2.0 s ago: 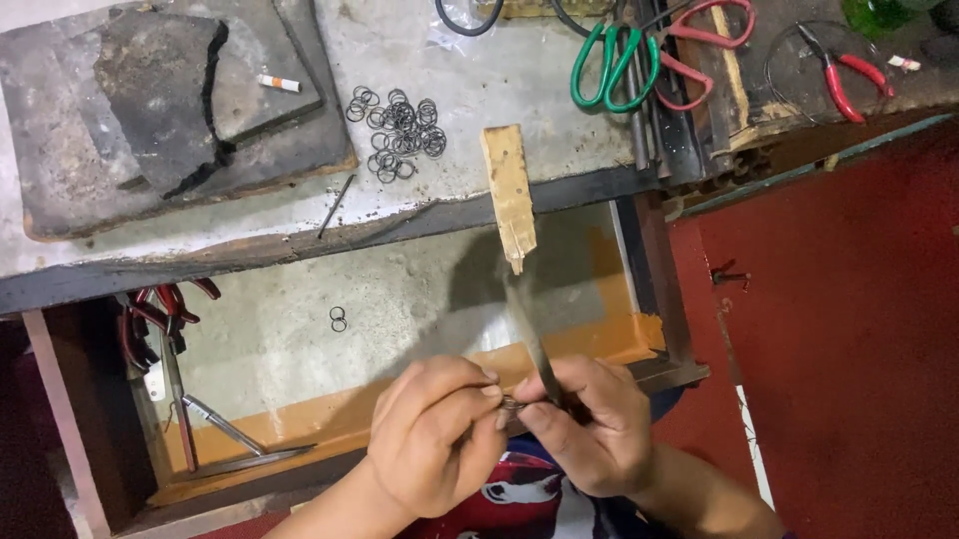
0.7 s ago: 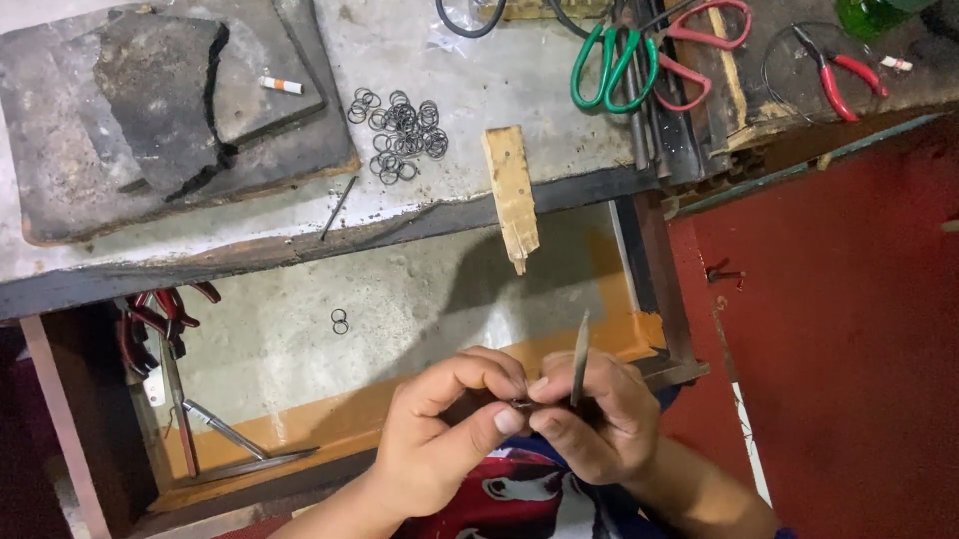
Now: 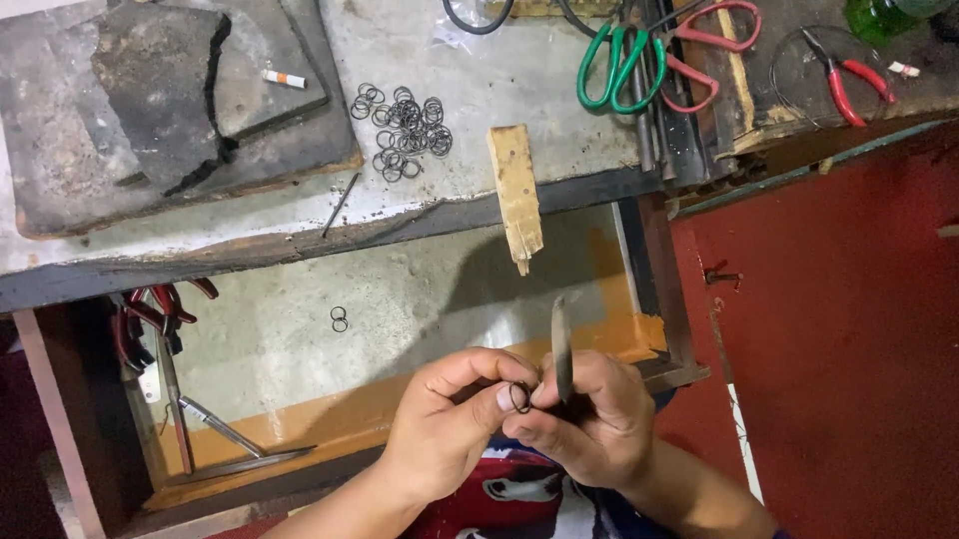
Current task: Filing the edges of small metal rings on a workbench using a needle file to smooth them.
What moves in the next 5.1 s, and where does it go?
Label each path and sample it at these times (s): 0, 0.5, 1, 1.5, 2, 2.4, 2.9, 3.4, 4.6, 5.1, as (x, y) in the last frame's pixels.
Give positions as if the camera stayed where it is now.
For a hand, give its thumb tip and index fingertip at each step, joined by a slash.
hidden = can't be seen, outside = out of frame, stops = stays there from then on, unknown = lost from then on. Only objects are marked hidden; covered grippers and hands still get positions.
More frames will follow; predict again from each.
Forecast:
needle file with red tang: (562, 350) (551, 314) (570, 311) (567, 309) (570, 309) (578, 302) (556, 271) (557, 258) (566, 349) (537, 330)
small dark metal ring: (518, 398) (405, 351) (333, 321) stops
small dark metal rings: hidden hidden hidden hidden hidden hidden hidden (537, 309) (525, 335) (527, 334)
left hand: (518, 394)/(525, 380) (414, 380)/(416, 374) (286, 340)/(281, 316) (351, 297)/(354, 292) (400, 172)/(391, 181) (400, 177)/(401, 164) (502, 295)/(500, 283) (531, 317)/(524, 307) (507, 340)/(509, 343) (506, 323)/(507, 332)
right hand: (518, 424)/(546, 402) (539, 369)/(546, 368) (567, 360)/(564, 357) (563, 359)/(557, 351) (564, 357)/(559, 350) (569, 346)/(561, 343) (552, 311)/(540, 294) (551, 317)/(542, 313) (531, 342)/(554, 342) (527, 338)/(554, 327)

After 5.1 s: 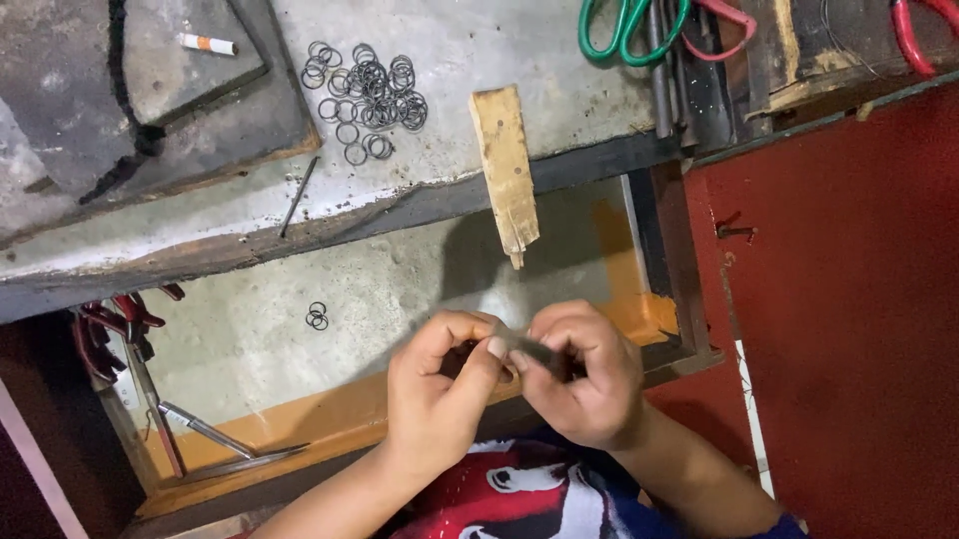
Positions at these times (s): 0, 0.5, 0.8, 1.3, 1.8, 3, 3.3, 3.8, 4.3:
needle file with red tang: (530, 349) (519, 327) (521, 339) (481, 374) (499, 406) (538, 267) (523, 266) stops
small dark metal rings: (519, 355) (520, 355) (526, 366) hidden hidden (507, 261) (504, 260) (506, 257) (511, 244)
left hand: (495, 341)/(496, 351) (501, 345)/(509, 360) (513, 364)/(512, 369) (492, 380)/(504, 395) (502, 371)/(504, 395) (494, 265)/(500, 256) (495, 265)/(496, 257) (488, 263)/(493, 251) (510, 266)/(510, 251)
right hand: (520, 358)/(551, 345) (529, 358)/(533, 348) (531, 366)/(539, 365) (518, 391)/(522, 382) (532, 393)/(528, 391) (567, 339)/(564, 302) (562, 329)/(555, 295) stops

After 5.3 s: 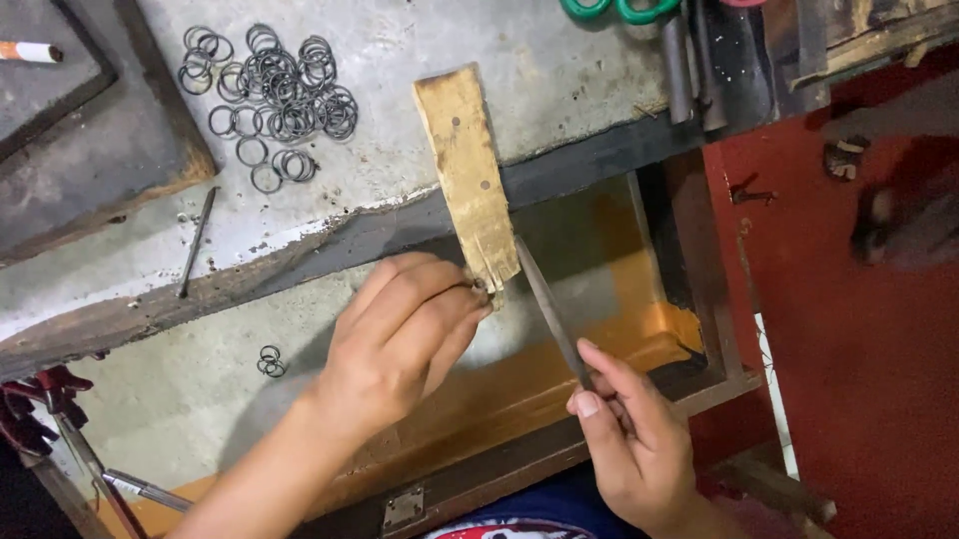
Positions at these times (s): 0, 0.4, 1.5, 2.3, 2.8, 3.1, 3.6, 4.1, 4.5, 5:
needle file with red tang: (551, 314) (542, 326) (496, 314) (496, 298) (490, 315) (494, 306) (499, 290) (500, 280) (502, 296) (537, 326)
small dark metal rings: (482, 290) (479, 296) (487, 345) (485, 324) (482, 348) (484, 343) (487, 326) (488, 312) (486, 310) (479, 292)
left hand: (484, 313)/(473, 297) (480, 314)/(471, 303) (481, 364)/(478, 364) (488, 340)/(480, 345) (484, 370)/(477, 369) (484, 362)/(477, 360) (487, 343)/(478, 342) (487, 341)/(479, 337) (484, 332)/(479, 324) (480, 308)/(471, 295)
right hand: (588, 404)/(587, 349) (579, 407)/(578, 356) (471, 411)/(472, 401) (463, 394)/(460, 340) (461, 410)/(460, 360) (455, 400)/(457, 350) (449, 392)/(453, 353) (448, 388)/(447, 346) (492, 394)/(477, 387) (542, 411)/(531, 349)

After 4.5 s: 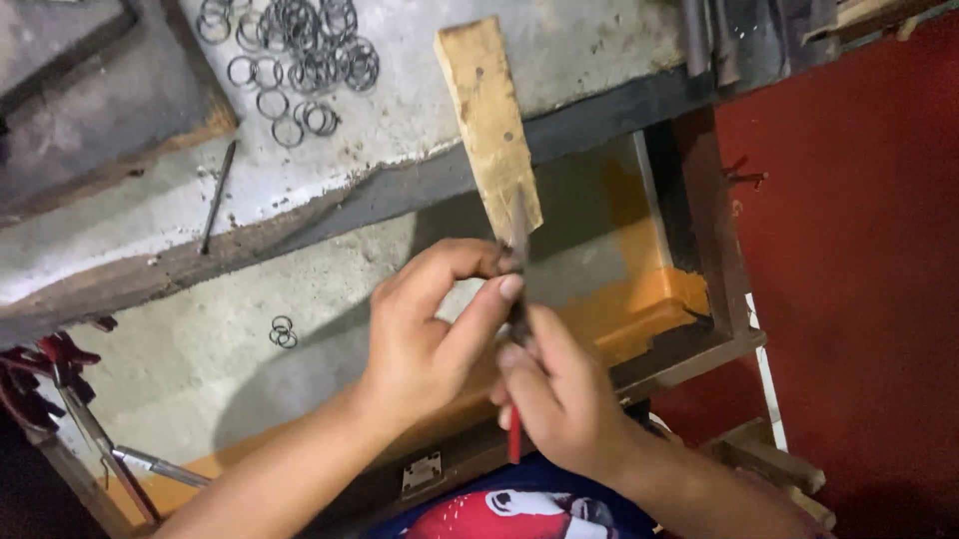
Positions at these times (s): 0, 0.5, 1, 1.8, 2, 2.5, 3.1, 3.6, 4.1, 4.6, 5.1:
needle file with red tang: (518, 255) (553, 284) (539, 298) (549, 299) (541, 300) (532, 266) (529, 258) (522, 226) (508, 206) (501, 206) (495, 206)
small dark metal rings: (509, 259) (502, 244) (504, 238) (507, 238) stops
left hand: (509, 281)/(503, 274) (502, 259)/(494, 246) (504, 256)/(497, 244) (508, 264)/(502, 247) (507, 259)/(502, 245) (510, 261)/(504, 244) (515, 259)/(506, 240) stops
right hand: (510, 350)/(494, 345) (561, 364)/(546, 307) (573, 367)/(563, 308) (589, 370)/(586, 323) (583, 372)/(577, 326) (572, 341)/(568, 293) (570, 338)/(562, 286) (569, 314)/(558, 256) (553, 293)/(544, 239) (549, 291)/(536, 234) (547, 296)/(529, 235)

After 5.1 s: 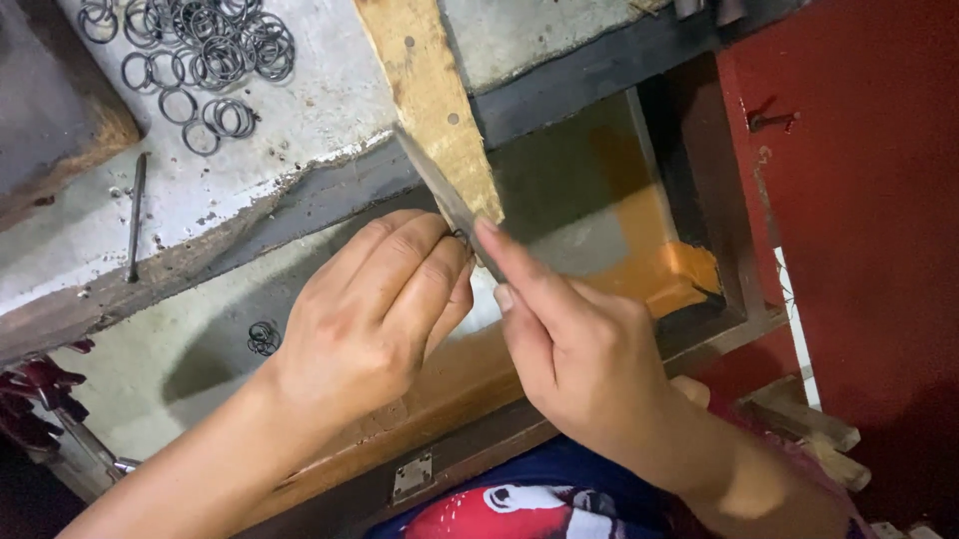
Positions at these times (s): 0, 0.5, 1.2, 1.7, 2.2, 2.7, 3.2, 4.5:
needle file with red tang: (447, 199) (443, 195) (477, 229) (504, 247) (513, 295) (509, 287) (504, 281) (447, 213)
right hand: (517, 297)/(488, 231) (515, 289)/(479, 227) (534, 327)/(516, 262) (540, 343)/(536, 271) (567, 366)/(553, 323) (566, 356)/(553, 319) (558, 353)/(548, 316) (513, 298)/(495, 256)

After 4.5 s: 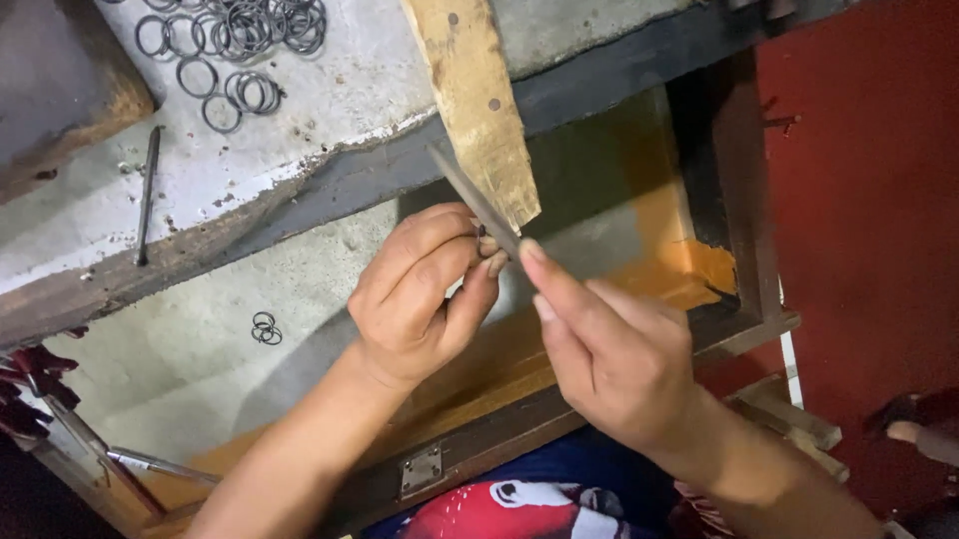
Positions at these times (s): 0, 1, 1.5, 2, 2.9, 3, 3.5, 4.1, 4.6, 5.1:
needle file with red tang: (481, 208) (510, 242) (514, 248) (582, 251) (561, 270) (552, 269) (530, 267) (557, 192) (523, 221) (492, 194)
small dark metal rings: (487, 243) (487, 242) (488, 242) (482, 249) (540, 358) (536, 353) (545, 338) (510, 263) (501, 251) (502, 249)
left hand: (494, 261)/(479, 248) (497, 258)/(480, 251) (495, 258)/(478, 249) (491, 262)/(477, 254) (541, 387)/(533, 367) (536, 379)/(529, 358) (533, 343)/(524, 341) (491, 270)/(494, 245) (481, 245)/(484, 243) (475, 248)/(479, 249)
right hand: (544, 298)/(531, 254) (568, 322)/(558, 283) (574, 324)/(560, 286) (626, 345)/(628, 290) (574, 369)/(559, 337) (567, 368)/(559, 332) (567, 350)/(555, 341) (606, 304)/(551, 269) (565, 305)/(563, 289) (545, 285)/(545, 271)

